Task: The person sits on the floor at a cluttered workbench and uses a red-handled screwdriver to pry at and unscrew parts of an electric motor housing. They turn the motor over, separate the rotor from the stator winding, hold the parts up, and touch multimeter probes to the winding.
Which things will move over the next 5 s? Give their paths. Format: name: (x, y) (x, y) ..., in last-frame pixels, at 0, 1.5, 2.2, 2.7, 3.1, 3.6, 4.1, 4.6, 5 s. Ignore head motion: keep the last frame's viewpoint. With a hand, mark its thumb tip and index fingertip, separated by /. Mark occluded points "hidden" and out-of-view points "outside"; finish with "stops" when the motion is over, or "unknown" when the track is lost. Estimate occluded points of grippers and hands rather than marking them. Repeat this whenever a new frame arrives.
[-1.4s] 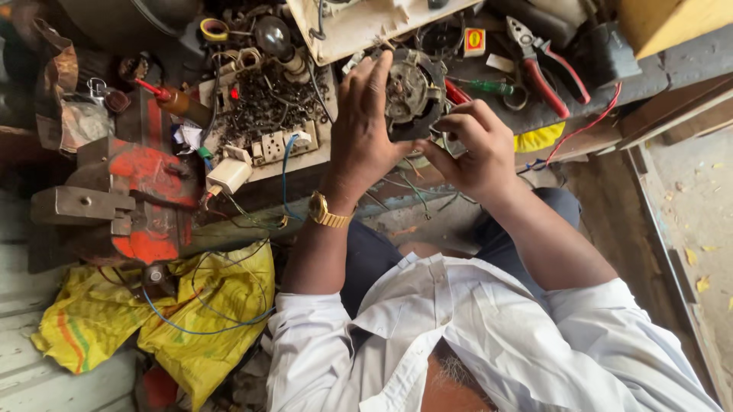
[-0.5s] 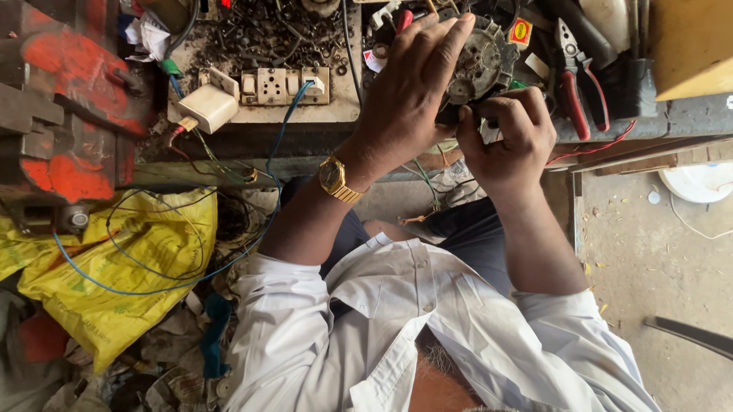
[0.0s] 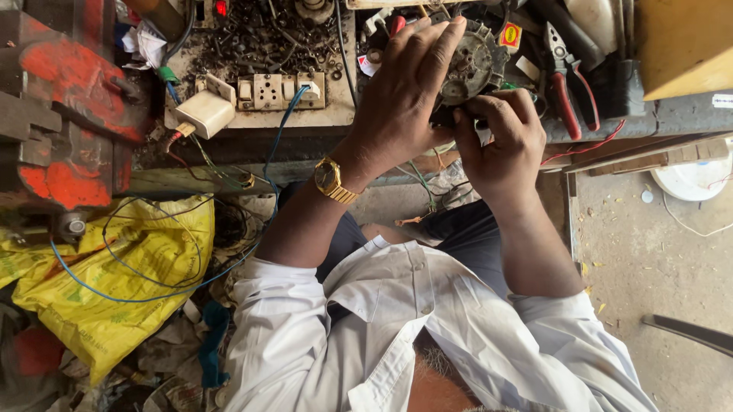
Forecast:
round metal electric motor: (467, 69) (472, 71) (475, 70) (478, 66) (479, 63) (481, 63) (484, 63) (486, 68) (490, 65)
left hand: (458, 113)/(455, 19) (472, 125)/(463, 21) (476, 130)/(471, 17) (462, 109)/(474, 27) (459, 100)/(475, 25) (461, 98)/(474, 22) (465, 98)/(476, 24) (477, 107)/(486, 25) (471, 108)/(503, 20)
right hand: (459, 111)/(469, 110) (467, 113)/(475, 102) (461, 113)/(483, 104) (464, 113)/(485, 104) (470, 110)/(484, 102) (470, 111)/(480, 101) (471, 106)/(480, 101) (499, 142)/(513, 130) (375, 178)/(366, 165)

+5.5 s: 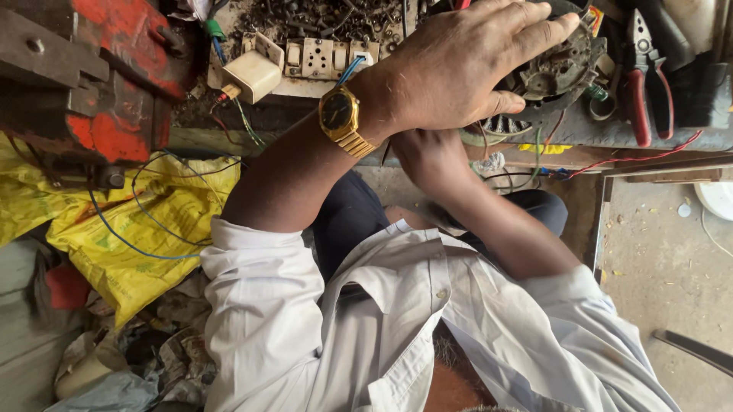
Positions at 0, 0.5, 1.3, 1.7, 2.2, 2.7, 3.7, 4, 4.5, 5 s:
round metal electric motor: (552, 63) (553, 63) (569, 73) (578, 78) (555, 92) (563, 93) (559, 80) (563, 78) (559, 77) (557, 78)
red-handled screwdriver: hidden (570, 99) (570, 99) (570, 99) (570, 99) (570, 99) (566, 107) (564, 106) (709, 77) outside
left hand: (519, 110)/(574, 13) (546, 108)/outside unknown
right hand: (397, 139)/(388, 118) (511, 204)/(523, 196) (500, 218)/(506, 211) (495, 217)/(501, 210) (544, 148)/(568, 129) (537, 114)/(557, 92) (545, 117)/(564, 91) (544, 116)/(563, 92) (713, 88)/outside outside

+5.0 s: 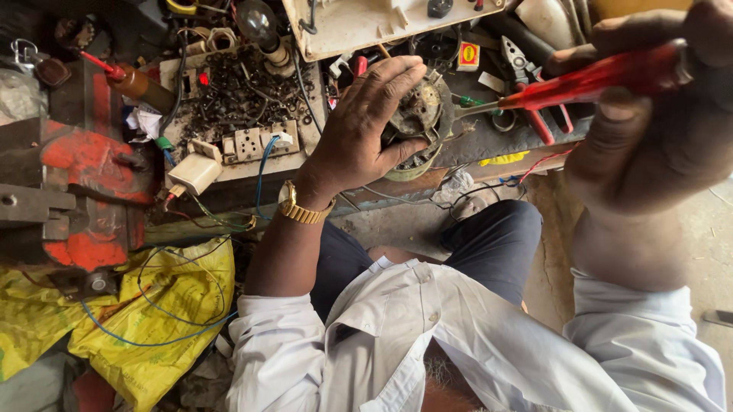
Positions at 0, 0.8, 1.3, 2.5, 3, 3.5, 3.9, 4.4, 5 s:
red-handled screwdriver: (578, 85) (545, 59) (525, 53) outside (441, 15) (420, 10) (448, 32) (438, 79) (462, 81)
right hand: (617, 96)/(685, 31) (583, 74)/(649, 10) (566, 69)/outside (539, 14)/(526, 28) (541, 29)/(531, 58) outside/(531, 45) (588, 48)/(516, 90) (541, 28)/(493, 75) (572, 29)/(504, 70)

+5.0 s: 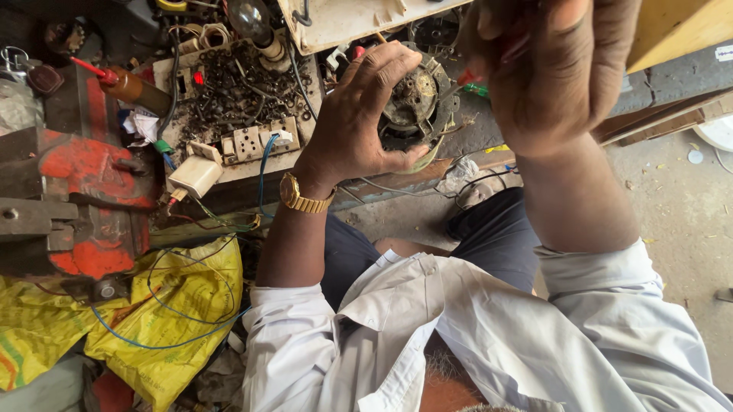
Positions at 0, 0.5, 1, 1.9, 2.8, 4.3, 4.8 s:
red-handled screwdriver: (487, 65) (473, 69) (481, 47) (487, 63) (502, 45) (496, 56) (474, 66)
right hand: (592, 1)/(515, 51) outside/(517, 45) (577, 8)/(519, 52) (561, 2)/(491, 37) outside/(494, 29) (473, 64)/(510, 7) (485, 49)/(502, 2)

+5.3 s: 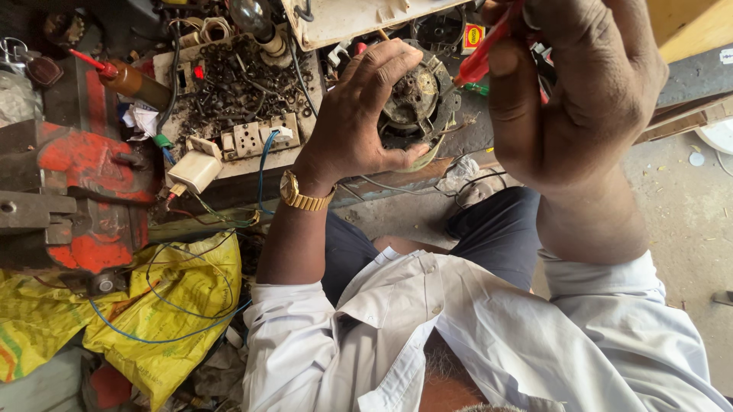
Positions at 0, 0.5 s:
right hand: (515, 56)/outside (513, 67)/(526, 11)

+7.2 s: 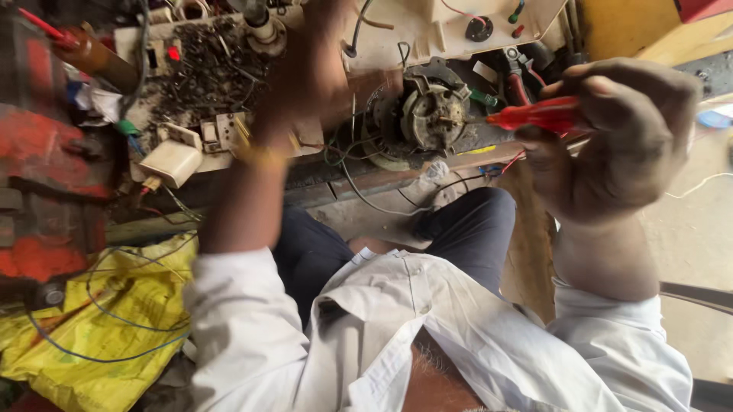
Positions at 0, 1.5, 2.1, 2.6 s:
round metal electric motor: (424, 112) (415, 92) (423, 96) (421, 97)
red-handled screwdriver: (536, 117) (552, 59) (553, 63) (534, 71)
left hand: (400, 129)/outside (426, 138)/(394, 56) (425, 141)/(396, 64) (424, 146)/(384, 60)
right hand: (524, 133)/(596, 82) (554, 63)/(612, 1) (586, 58)/(612, 14) (540, 61)/outside

